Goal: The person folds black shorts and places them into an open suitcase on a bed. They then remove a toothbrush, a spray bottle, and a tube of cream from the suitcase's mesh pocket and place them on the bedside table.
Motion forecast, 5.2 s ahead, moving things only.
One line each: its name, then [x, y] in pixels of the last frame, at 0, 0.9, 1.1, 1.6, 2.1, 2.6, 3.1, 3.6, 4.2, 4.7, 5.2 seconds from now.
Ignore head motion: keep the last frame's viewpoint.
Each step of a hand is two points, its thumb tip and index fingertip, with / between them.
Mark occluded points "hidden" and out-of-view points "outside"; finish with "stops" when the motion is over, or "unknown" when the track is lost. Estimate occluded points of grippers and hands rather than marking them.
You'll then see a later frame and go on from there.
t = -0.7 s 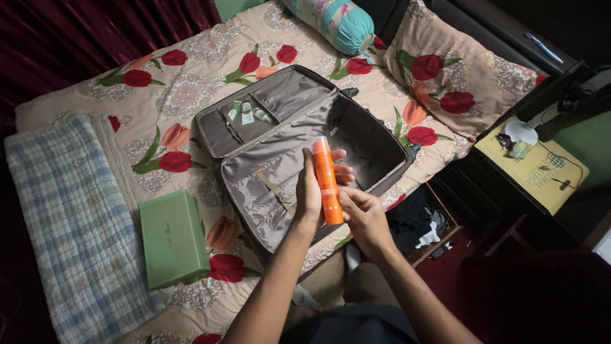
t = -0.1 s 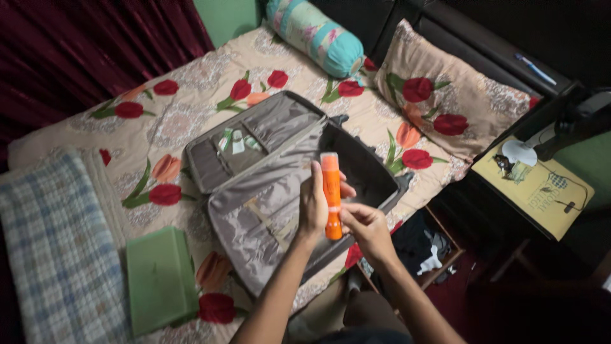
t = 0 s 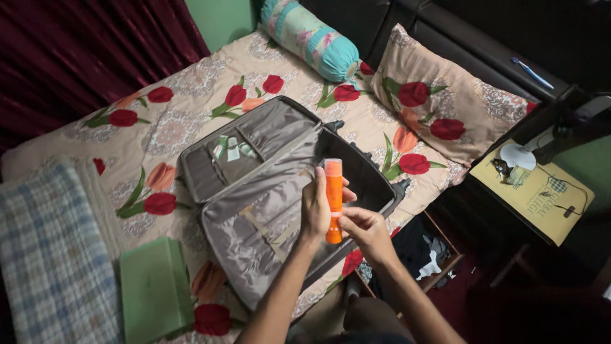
orange spray bottle: [334, 201] [556, 73] [563, 69] [545, 63] [549, 59] stops
left hand: [316, 169]/[344, 183] [431, 145]/[431, 147] [412, 163]/[413, 166] [391, 192]/[390, 194] [389, 201]/[389, 201] [388, 198]/[389, 195] [319, 231]/[319, 226] [245, 271]/[248, 270] [216, 224]/[220, 223] [206, 171]/[210, 172] [215, 156]/[213, 150]
right hand: [341, 220]/[334, 212] [539, 78]/[546, 74] [549, 72]/[562, 71] [540, 65]/[546, 64] [545, 65]/[551, 62] [468, 120]/[473, 116] [331, 198]/[327, 202] [248, 272]/[243, 264] [262, 226]/[260, 227] [241, 181]/[241, 182] [228, 188]/[229, 189]

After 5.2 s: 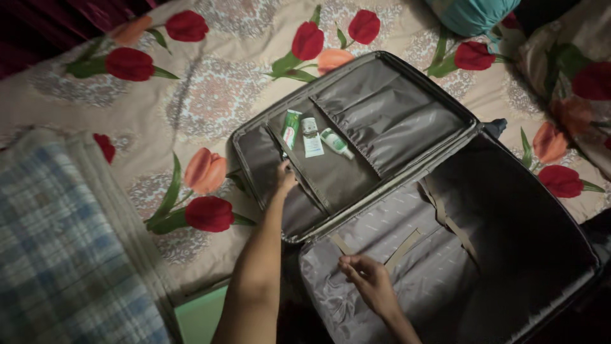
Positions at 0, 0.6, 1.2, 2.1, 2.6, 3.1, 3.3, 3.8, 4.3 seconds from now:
green and white toothpaste tube: [290, 129] [292, 129] [281, 176] [317, 224] outside outside outside outside outside
left hand: [295, 167]/[291, 156] [295, 166]/[295, 156] [283, 187]/[276, 188] [272, 279]/[285, 272] outside outside outside outside outside
right hand: [346, 267]/[343, 263] [343, 306]/[342, 302] [344, 318]/[342, 313] outside/[422, 325] outside outside outside outside outside

